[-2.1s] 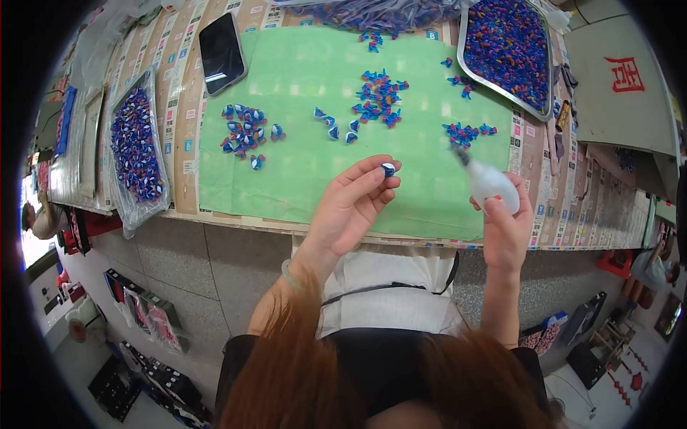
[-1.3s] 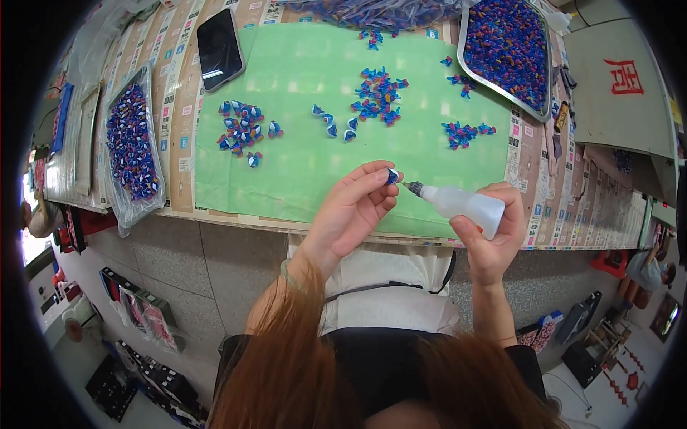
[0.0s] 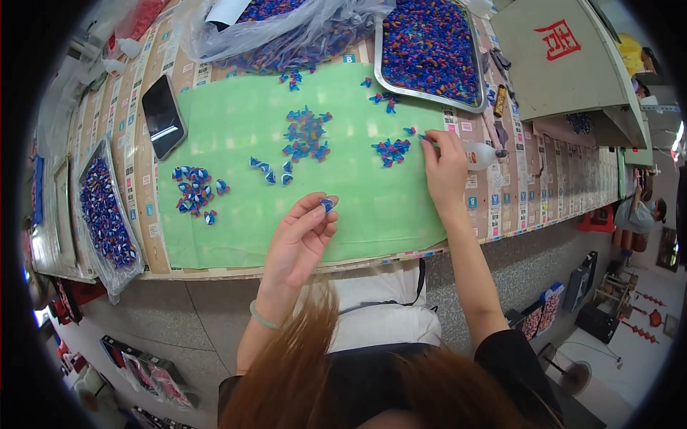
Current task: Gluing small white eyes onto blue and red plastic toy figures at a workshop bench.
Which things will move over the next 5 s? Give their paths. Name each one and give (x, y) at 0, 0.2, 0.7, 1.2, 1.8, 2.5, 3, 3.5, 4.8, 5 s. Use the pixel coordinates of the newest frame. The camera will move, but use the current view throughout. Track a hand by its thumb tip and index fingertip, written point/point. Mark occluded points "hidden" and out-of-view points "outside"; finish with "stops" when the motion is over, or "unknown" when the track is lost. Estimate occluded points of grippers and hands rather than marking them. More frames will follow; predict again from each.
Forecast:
translucent glue bottle: (480, 156) (480, 156) (480, 156) (480, 156) (480, 156) (480, 156) (478, 155) (415, 197) (472, 163) (465, 165)
blue and white toy figure body: (326, 205) (331, 206) (345, 212) (343, 209) (347, 213) (349, 218) (328, 210) (331, 207) (310, 201) (301, 201)
small blue and red plastic part: (423, 137) (410, 160) (349, 211) (345, 208) (349, 212) (354, 222) (333, 211) (337, 207) (317, 201) (307, 201)
left hand: (316, 210)/(320, 196) (321, 209)/(324, 195) (337, 218)/(343, 201) (343, 217)/(342, 196) (342, 222)/(342, 199) (344, 223)/(347, 214) (315, 209)/(322, 199) (318, 207)/(326, 197) (299, 203)/(307, 192) (288, 204)/(294, 192)
right hand: (431, 141)/(433, 133) (415, 164)/(413, 157) (358, 209)/(354, 203) (360, 206)/(354, 204) (363, 215)/(355, 203) (364, 227)/(359, 216) (475, 162)/(492, 150) (426, 205)/(428, 183) (476, 162)/(490, 153) (474, 168)/(495, 161)

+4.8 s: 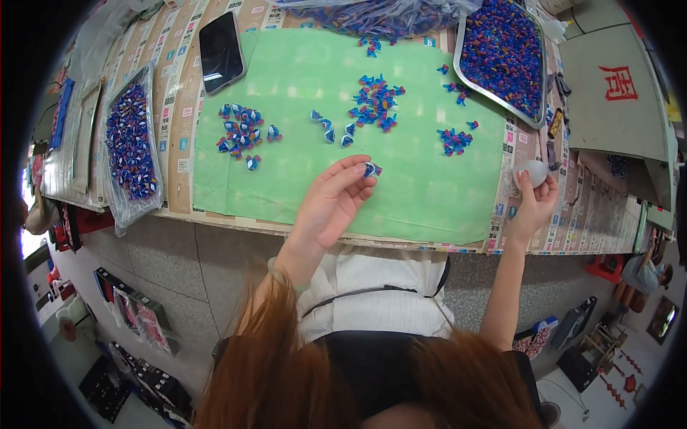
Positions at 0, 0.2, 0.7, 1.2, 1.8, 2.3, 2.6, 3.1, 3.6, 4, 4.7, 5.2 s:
blue and white toy figure body: (369, 169) (359, 167) (358, 169) (386, 170) (394, 182) (399, 187) (401, 184) (401, 183) (406, 184) (399, 191) (321, 163) (269, 145)
small blue and red plastic part: hidden hidden (397, 114) (394, 173) (398, 184) (402, 189) (402, 186) (404, 184) (410, 188) hidden hidden hidden
left hand: (357, 168)/(367, 159) (346, 166)/(354, 156) (346, 170)/(352, 160) (374, 174)/(380, 161) (384, 191)/(390, 175) (385, 190)/(393, 180) (388, 193)/(396, 178) (391, 194)/(396, 177) (392, 196)/(399, 178) (384, 182)/(395, 178) (291, 144)/(290, 138) (347, 146)/(342, 139)
right hand: (528, 175)/(541, 170) (526, 180)/(545, 179) (402, 121)/(401, 111) (405, 177)/(400, 171) (406, 185)/(409, 186) (409, 190)/(412, 192) (412, 186)/(415, 187) (413, 186)/(415, 187) (413, 195)/(422, 187) (418, 191)/(412, 186) (507, 202)/(517, 192) (532, 174)/(541, 166)

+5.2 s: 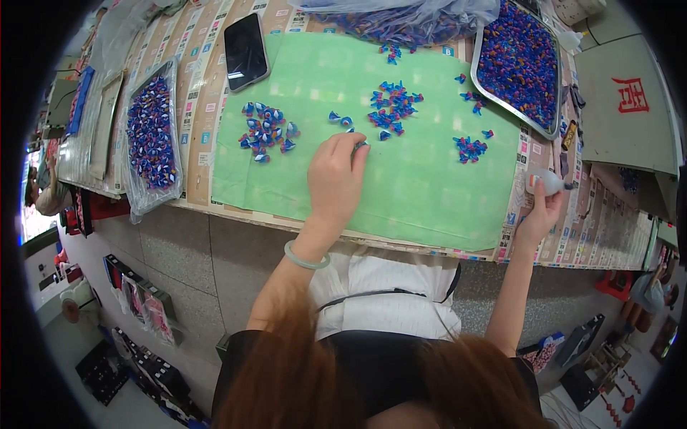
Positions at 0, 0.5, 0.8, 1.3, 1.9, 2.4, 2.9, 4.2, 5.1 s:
translucent glue bottle: (544, 182) (496, 202) (486, 209) (475, 213) (549, 192) (541, 182) stops
blue and white toy figure body: (361, 143) (400, 180) (400, 178) (406, 180) (405, 176) (407, 177) (410, 178) (418, 187) (423, 192)
small blue and red plastic part: (487, 134) (487, 134) (487, 134) (487, 134) (487, 134) (487, 134) (455, 170) (425, 192) (430, 198)
left hand: (364, 149)/(360, 142) (390, 178)/(398, 166) stops
right hand: (544, 184)/(552, 176) (490, 216)/(506, 193) (477, 225)/(501, 200) (461, 224)/(488, 208) (544, 198)/(554, 191) (524, 180)/(537, 173) (464, 172)/(460, 166) (434, 197)/(431, 188) (437, 205)/(433, 195)

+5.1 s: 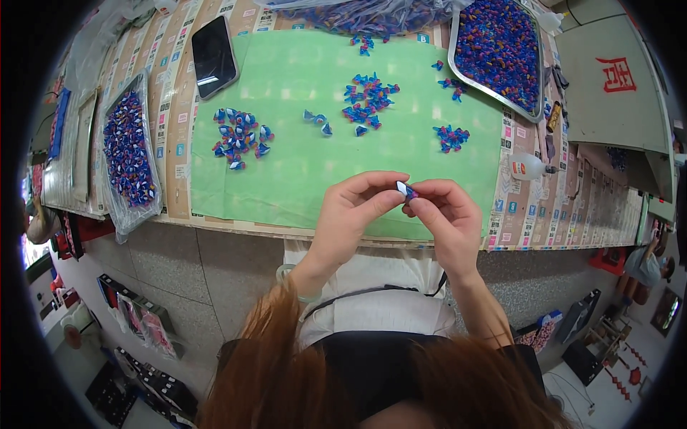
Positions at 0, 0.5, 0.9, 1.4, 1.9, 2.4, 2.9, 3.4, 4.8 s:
translucent glue bottle: (528, 167) (528, 167) (528, 167) (528, 167) (528, 167) (521, 177) (465, 206) (461, 204) (524, 165)
blue and white toy figure body: (404, 189) (406, 198) (406, 197) (406, 196) (397, 182) (384, 174) (383, 177) (382, 177) (352, 162)
small blue and red plastic part: (412, 194) (415, 202) (414, 201) (414, 200) (408, 185) (394, 173) (391, 180) (391, 180) (361, 161)
right hand: (420, 201)/(415, 190) (418, 207)/(418, 199) (418, 206)/(418, 198) (418, 206)/(419, 199) (545, 183)/(568, 180) (518, 182)/(521, 165) (454, 220)/(479, 196) (450, 215)/(472, 197) (409, 143)/(406, 136)

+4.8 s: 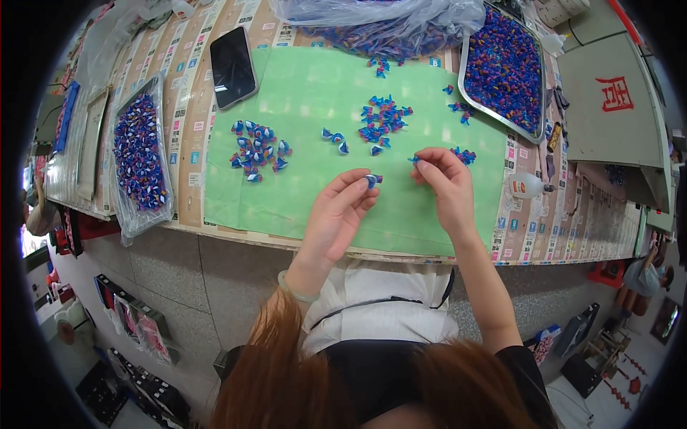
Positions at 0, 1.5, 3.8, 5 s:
blue and white toy figure body: (370, 180) (406, 193) (401, 207) (413, 205)
small blue and red plastic part: (379, 179) (410, 185) hidden hidden
small blue and red plastic part: (414, 161) (408, 197) (406, 210) (420, 206)
left hand: (361, 183)/(367, 173) (397, 205)/(402, 189) (394, 194)/(402, 198) (411, 219)/(414, 193)
right hand: (423, 164)/(420, 157) (414, 200)/(417, 193) (412, 213)/(411, 204) (433, 201)/(423, 200)

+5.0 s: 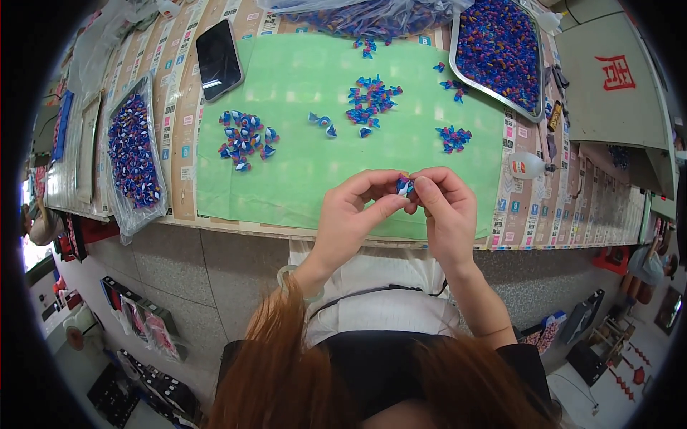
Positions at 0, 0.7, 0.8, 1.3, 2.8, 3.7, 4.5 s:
translucent glue bottle: (527, 165) (527, 165) (527, 165) (527, 165) (464, 208) (541, 167) (538, 168)
blue and white toy figure body: (404, 188) (406, 190) (405, 190) hidden (280, 116) stops
blue and white toy figure body: (313, 118) (313, 118) (313, 118) (313, 118) (388, 176) (381, 172) (392, 174)
left hand: (401, 201)/(403, 174) (397, 199)/(401, 178) (395, 200)/(399, 181) (297, 133)/(292, 122) (377, 176)/(390, 164) (367, 173)/(377, 162) (381, 174)/(389, 162)
right hand: (423, 182)/(414, 181) (415, 196)/(413, 185) (413, 198)/(412, 189) (520, 202)/(541, 195) (448, 221)/(474, 202) (534, 170)/(552, 168) (466, 158)/(462, 152)

